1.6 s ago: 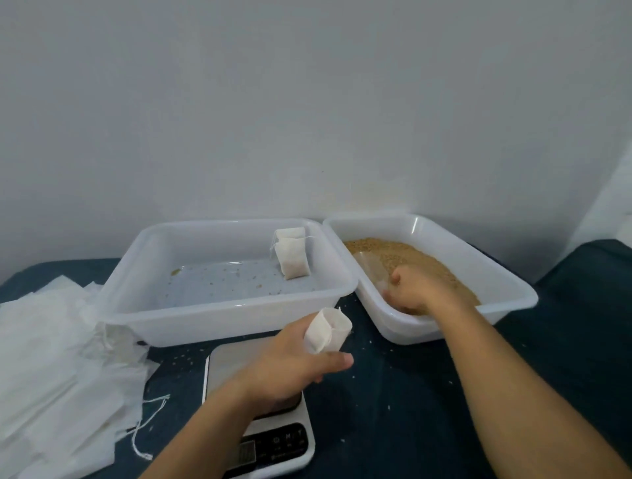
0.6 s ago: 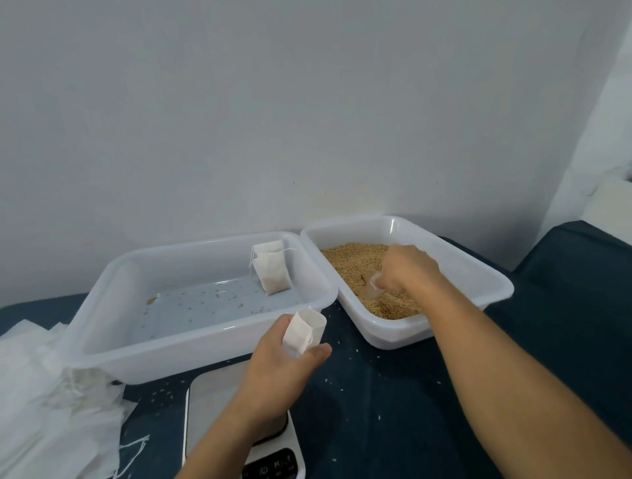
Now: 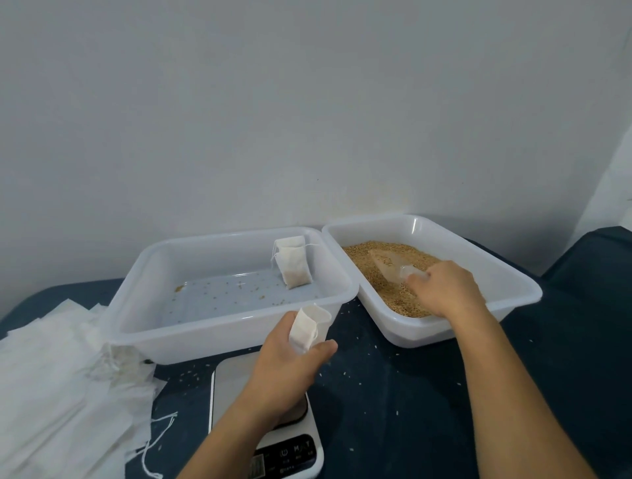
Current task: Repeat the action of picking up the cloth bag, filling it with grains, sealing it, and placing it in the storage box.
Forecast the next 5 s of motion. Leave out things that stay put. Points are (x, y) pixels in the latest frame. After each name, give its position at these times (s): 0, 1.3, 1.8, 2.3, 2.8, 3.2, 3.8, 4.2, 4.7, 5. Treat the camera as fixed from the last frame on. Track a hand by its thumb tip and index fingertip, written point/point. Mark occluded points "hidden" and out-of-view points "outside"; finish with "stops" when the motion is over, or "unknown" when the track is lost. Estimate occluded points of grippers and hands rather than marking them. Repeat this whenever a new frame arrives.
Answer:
clear plastic scoop: (393, 267) (259, 327) (254, 322) (259, 312) (270, 288) (203, 279) (209, 249) (207, 265) (233, 306) (246, 322)
white drawstring cloth bag: (309, 330) (221, 355) (219, 353) (214, 352) (202, 341) (210, 377) (219, 347) (211, 366) (209, 348) (209, 349)
left hand: (331, 341)/(323, 328) (243, 363)/(226, 356) (241, 361)/(229, 351) (236, 359)/(233, 341) (231, 355)/(236, 335) (240, 373)/(257, 358) (223, 353)/(259, 327) (238, 384)/(256, 362) (226, 358)/(212, 359) (224, 356)/(215, 348)
right hand: (406, 268)/(425, 293) (293, 325)/(308, 306) (288, 320)/(307, 300) (304, 316)/(314, 303) (312, 311)/(321, 317) (225, 346)/(239, 330) (231, 321)/(253, 311) (237, 335)/(256, 320) (276, 322)/(274, 283) (290, 325)/(288, 286)

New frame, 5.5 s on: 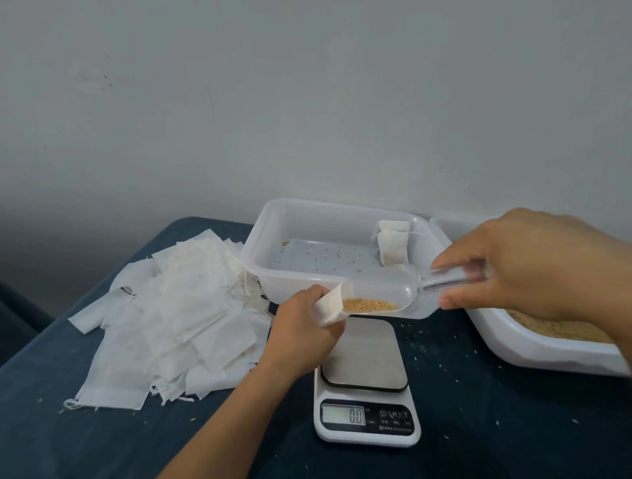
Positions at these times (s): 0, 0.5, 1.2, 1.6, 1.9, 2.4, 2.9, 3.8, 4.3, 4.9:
clear plastic scoop: (387, 290) (398, 288) (354, 241) (385, 232) (385, 241) (377, 255) (366, 271) (393, 253) (400, 248) (494, 282)
white drawstring cloth bag: (332, 306) (330, 304) (352, 324) (370, 313) (359, 308) (367, 330) (361, 334) (358, 335) (360, 336) (396, 312)
left hand: (341, 316)/(333, 310) (343, 316)/(335, 310) (377, 343)/(385, 328) (364, 303)/(358, 312) (351, 298)/(347, 308) (352, 313)/(350, 305) (340, 319)/(339, 320) (308, 301)/(306, 299) (339, 302)/(334, 301) (379, 294)/(383, 275)
right hand: (426, 295)/(417, 265) (450, 312)/(441, 285) (361, 303)/(378, 300) (378, 294)/(394, 295) (375, 301)/(391, 295) (380, 309)/(396, 312) (377, 317)/(399, 321) (397, 294)/(408, 300) (414, 281)/(426, 268) (513, 300)/(512, 291)

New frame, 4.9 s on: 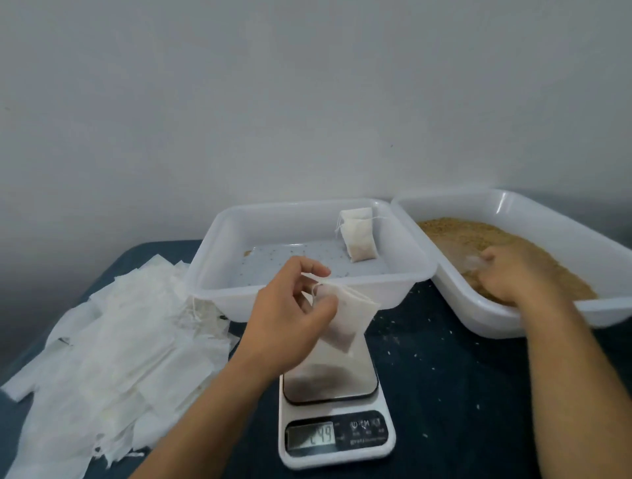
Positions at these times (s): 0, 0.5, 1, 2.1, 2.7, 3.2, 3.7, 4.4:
white drawstring cloth bag: (344, 315) (385, 221) (371, 238) (362, 242) stops
white drawstring cloth bag: hidden hidden hidden hidden (132, 352) (251, 311) (288, 316) (291, 339)
left hand: (329, 296)/(328, 276) (378, 206)/(382, 202) (359, 228)/(362, 229) unknown
right hand: (480, 272)/(479, 261) (481, 239)/(489, 229) (486, 234)/(488, 227) (143, 370)/(142, 351) (142, 337)/(141, 344) (265, 297)/(255, 307) (333, 287)/(336, 290) (291, 321)/(293, 321)

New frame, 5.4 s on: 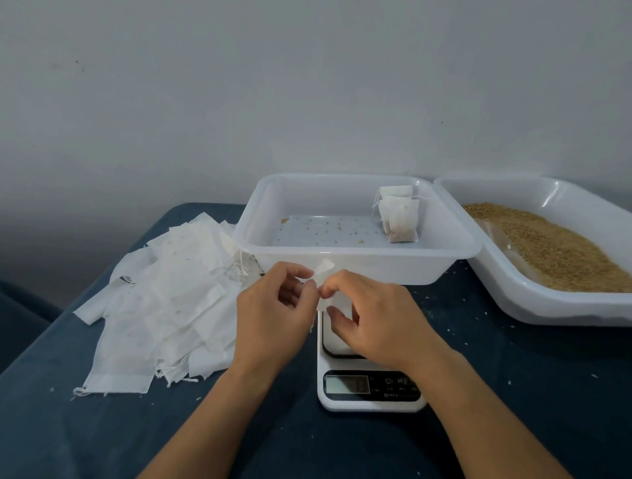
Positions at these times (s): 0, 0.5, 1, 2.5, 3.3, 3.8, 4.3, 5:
clear plastic scoop: (501, 242) (501, 242) (501, 242) (539, 233) (529, 229) (494, 175) (375, 261) (348, 260)
white drawstring cloth bag: (327, 284) (325, 303) (345, 313) (397, 287) (412, 288) (351, 279) (307, 285) (309, 289)
left hand: (307, 285)/(311, 278) (351, 308)/(355, 272) (368, 321)/(373, 319) (429, 302)/(420, 297) (445, 302)/(434, 290) (383, 295)/(375, 283) (327, 299)/(317, 284) (329, 304)/(318, 288)
right hand: (329, 311)/(325, 292) (332, 294)/(331, 291) (359, 268)/(351, 304) (563, 238)/(581, 235) (554, 238)/(571, 245) (511, 201)/(528, 226) (433, 275)/(420, 254) (386, 255)/(390, 229)

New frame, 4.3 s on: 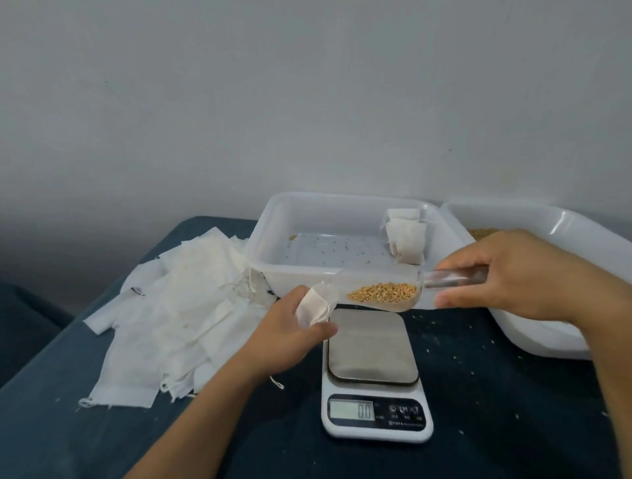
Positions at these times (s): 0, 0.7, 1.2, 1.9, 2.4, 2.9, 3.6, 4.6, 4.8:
clear plastic scoop: (385, 288) (357, 285) (349, 250) (304, 232) (339, 207) (540, 277) (537, 256) (366, 293) (361, 293)
white drawstring cloth bag: (315, 306) (317, 311) (310, 301) (321, 314) (307, 311) (339, 312) (329, 307) (317, 306) (313, 308)
left hand: (334, 322)/(325, 305) (336, 326)/(325, 310) (330, 315)/(323, 298) (342, 316)/(368, 311) (331, 315)/(354, 302) (360, 328)/(346, 316) (353, 324)/(343, 314) (333, 317)/(319, 306) (334, 318)/(320, 306)
right hand: (442, 306)/(429, 282) (395, 282)/(400, 256) (414, 260)/(409, 241) (328, 295)/(350, 288) (357, 271)/(370, 264) (558, 279)/(581, 277) (558, 262)/(575, 278) (412, 302)/(419, 283) (410, 302)/(418, 282)

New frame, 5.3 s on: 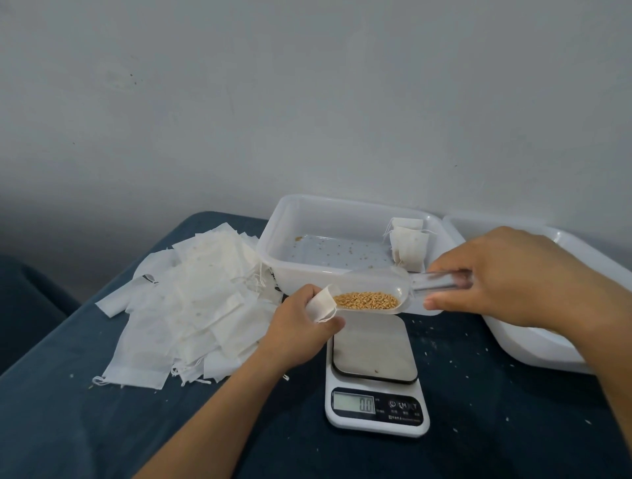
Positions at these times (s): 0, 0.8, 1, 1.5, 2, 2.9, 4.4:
clear plastic scoop: (375, 291) (377, 292) (380, 294) (375, 264) (373, 233) (387, 239) (442, 227)
white drawstring cloth bag: (322, 305) (320, 306) (320, 305) (319, 290) (364, 321) (367, 301) (371, 330)
left hand: (341, 316)/(329, 303) (341, 315)/(328, 304) (341, 315)/(328, 303) (345, 307)/(345, 295) (395, 320)/(409, 314) (357, 292)/(360, 294) (315, 282)/(310, 288)
right hand: (419, 299)/(427, 284) (426, 303)/(420, 279) (429, 307)/(425, 284) (408, 314)/(416, 308) (377, 298)/(396, 299) (382, 298)/(402, 302) (435, 276)/(444, 282)

